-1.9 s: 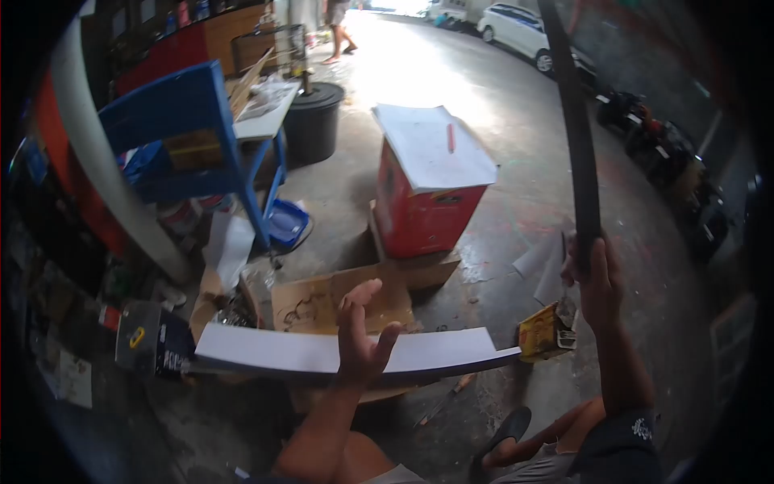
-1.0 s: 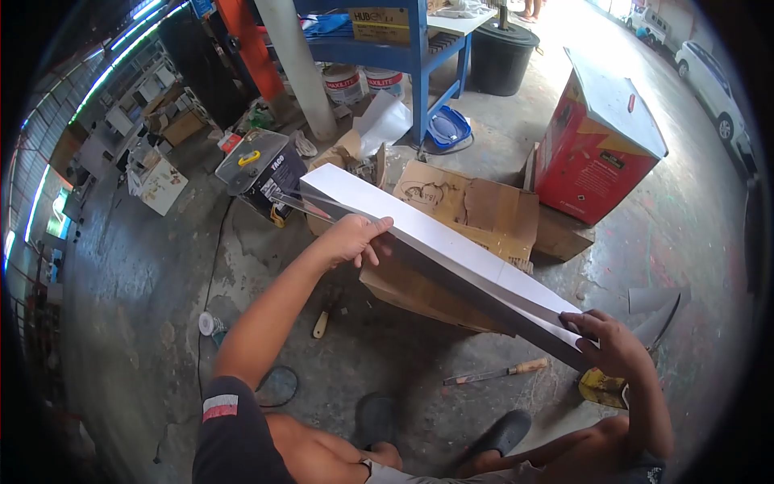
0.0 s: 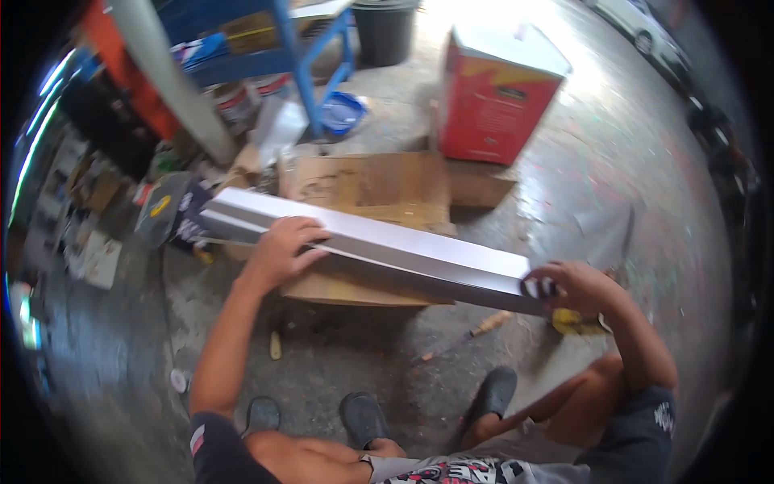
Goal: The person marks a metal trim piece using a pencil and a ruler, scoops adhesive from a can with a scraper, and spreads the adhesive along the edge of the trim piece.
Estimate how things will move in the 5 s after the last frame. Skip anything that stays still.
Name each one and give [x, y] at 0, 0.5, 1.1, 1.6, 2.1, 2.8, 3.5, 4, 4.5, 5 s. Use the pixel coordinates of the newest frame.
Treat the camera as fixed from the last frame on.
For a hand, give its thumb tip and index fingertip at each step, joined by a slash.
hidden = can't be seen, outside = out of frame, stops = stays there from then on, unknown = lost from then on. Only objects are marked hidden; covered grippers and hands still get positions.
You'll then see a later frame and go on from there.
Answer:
long dark flexible strip (ruler): [387, 255] [409, 263] [427, 266] [363, 255] [362, 253] [387, 260] [395, 260] [398, 261] [401, 261] [391, 262]
left hand: [322, 255]/[323, 235] [312, 253]/[314, 236] [319, 254]/[325, 239] [319, 255]/[321, 241] [316, 253]/[319, 240] [318, 255]/[324, 243] [327, 258]/[328, 246] [328, 260]/[326, 245] [323, 259]/[319, 243] [306, 253]/[298, 232]
right hand: [549, 309]/[529, 281] [543, 311]/[528, 281] [565, 312]/[548, 284] [556, 313]/[548, 287] [556, 313]/[546, 285] [555, 311]/[547, 286] [554, 48]/[544, 40] [522, 36]/[515, 35] [555, 114]/[551, 108] [554, 309]/[550, 294]

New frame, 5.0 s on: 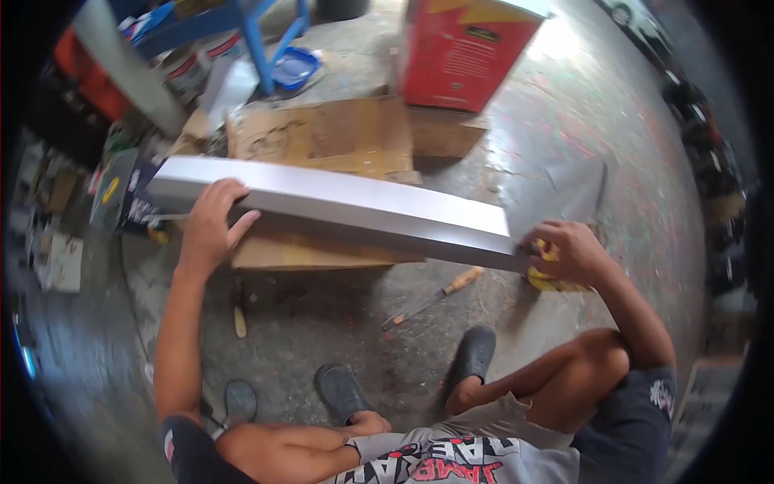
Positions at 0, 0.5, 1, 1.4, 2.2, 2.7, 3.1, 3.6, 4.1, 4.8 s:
long dark flexible strip (ruler): [348, 215] [313, 211] [313, 206] [340, 214] [349, 214] [348, 214] [347, 212] [343, 213] stops
red carpenter pencil: hidden [540, 247] [537, 248] [537, 244] [537, 243] [540, 245] [560, 227] [505, 213] [440, 200] [386, 160]
left hand: [253, 215]/[243, 192] [169, 197]/[173, 181] [158, 196]/[163, 180] [157, 194]/[163, 180] [163, 193]/[164, 178] [225, 190]/[177, 197] [226, 192]/[179, 195] [225, 190]/[180, 191] [236, 204]/[245, 191] [280, 237]/[274, 197]
right hand: [536, 263]/[532, 247] [537, 264]/[529, 247] [536, 264]/[532, 245] [535, 264]/[530, 247] [534, 265]/[530, 244] [534, 267]/[530, 246] [547, 239]/[534, 214] [393, 251]/[371, 217] [371, 238]/[346, 214] [372, 224]/[355, 196]

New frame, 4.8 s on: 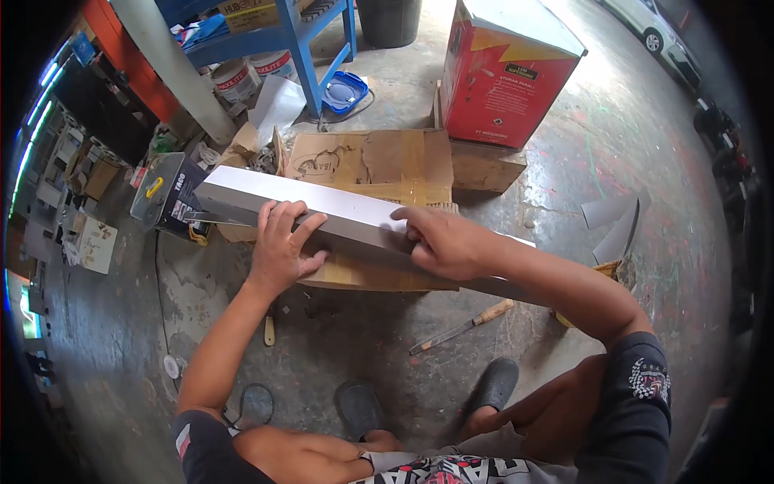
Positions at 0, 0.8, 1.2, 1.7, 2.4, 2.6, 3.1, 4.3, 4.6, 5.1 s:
long dark flexible strip (ruler): [381, 237] [341, 228] [307, 227] [281, 209] [280, 208] [279, 208] [302, 227] [346, 228] [352, 229] [372, 236]
red carpenter pencil: [430, 192] [365, 142] [233, 144] [207, 151] [211, 148] [209, 149] [228, 153] [315, 168] [352, 174] [408, 188]
right hand: [412, 250]/[398, 223] [339, 159]/[335, 182] [216, 165]/[223, 175] [202, 167]/[210, 178] [204, 171]/[216, 178] [205, 170]/[216, 176] [224, 176]/[234, 183] [311, 192]/[326, 200] [345, 197]/[355, 208] [401, 213]/[409, 222]

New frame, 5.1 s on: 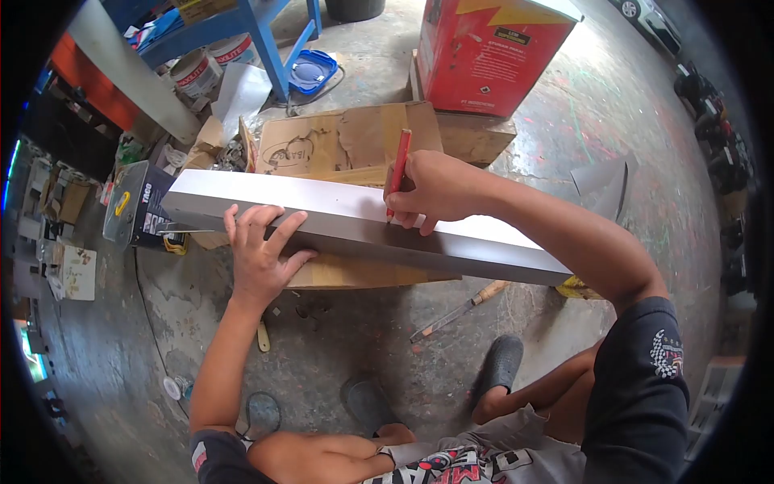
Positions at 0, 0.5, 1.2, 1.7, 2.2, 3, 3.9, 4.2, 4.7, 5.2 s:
long dark flexible strip (ruler): [360, 230] [378, 236] [378, 240] [372, 245] [365, 247] [373, 247] [366, 237] [335, 225] [302, 218] [334, 222]
red carpenter pencil: [398, 173] [460, 184] [518, 201] [541, 210] [558, 216] [555, 215] [372, 171] [268, 161] [180, 157] [273, 167]
right hand: [393, 203]/[402, 211] [454, 213]/[464, 222] [515, 230]/[519, 231] [541, 237]/[543, 233] [558, 240]/[560, 237] [555, 241]/[557, 235] [385, 208]/[399, 211] [281, 191]/[296, 199] [183, 182]/[197, 191] [246, 174]/[255, 175]

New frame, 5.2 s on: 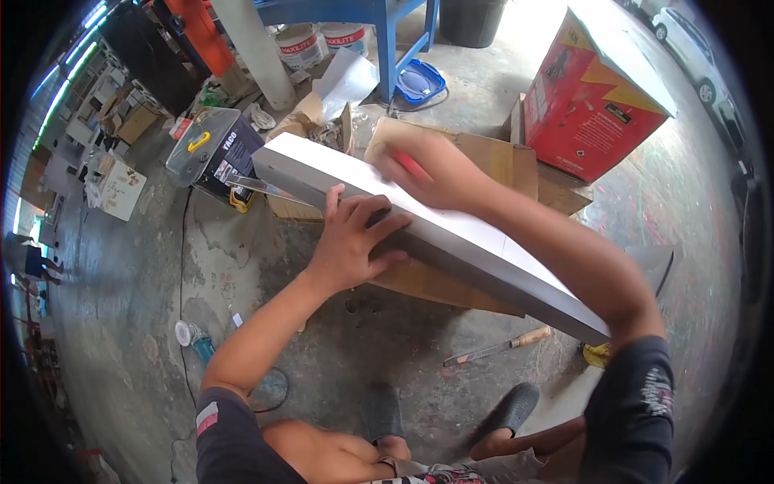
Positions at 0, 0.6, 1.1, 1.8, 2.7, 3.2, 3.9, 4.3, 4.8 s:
long dark flexible strip (ruler): [429, 232] [461, 220] [464, 156] [487, 163] stops
long white trim piece with gray edge: [433, 217] [433, 217] [433, 217] [447, 233] [452, 275] [481, 272] [521, 272] stops
red carpenter pencil: [409, 165] [568, 273] [539, 199] [556, 269] [571, 279] [530, 369] [551, 372] [553, 357] [556, 361]
left hand: [397, 249]/[409, 219] [387, 205]/[397, 184] [344, 247]/[342, 207] [374, 247]/[384, 172] [402, 309]/[388, 235] [416, 315]/[404, 236] [450, 384]/[463, 373] [460, 389]/[477, 375] [482, 417]/[501, 390]
right hand: [382, 161]/[386, 165] [564, 280]/[562, 275] [538, 199]/[538, 187] [543, 321]/[559, 268] [561, 319]/[570, 274] [539, 390]/[535, 378] [551, 385]/[554, 363] [556, 371]/[558, 348] [650, 347]/[663, 323]

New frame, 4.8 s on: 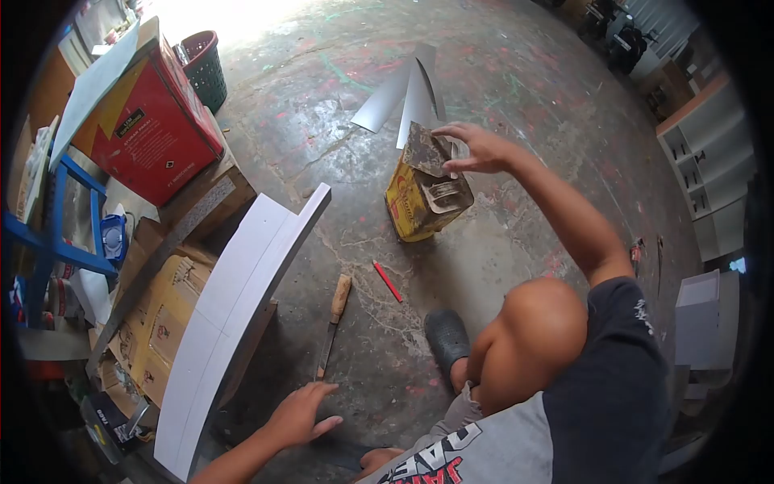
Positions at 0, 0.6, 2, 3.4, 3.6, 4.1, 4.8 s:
yellow adhesive can: [426, 196] [427, 199] [401, 282] [385, 289] [388, 268] [403, 199] [426, 211]
glue-stained flat scraper: [426, 150] [424, 146] [433, 237] [454, 234] [466, 177] [468, 120] [440, 112]
left hand: [342, 424]/[335, 388] [463, 200]/[406, 213] [408, 314]/[376, 247] [398, 315]/[345, 259] [409, 294]/[346, 248] [421, 215]/[364, 182] [435, 237]/[389, 208]
right hand: [446, 170]/[434, 133] [432, 173]/[433, 134] [435, 226]/[429, 226] [452, 226]/[447, 222] [473, 183]/[469, 174] [482, 123]/[480, 113] [466, 108]/[455, 99]

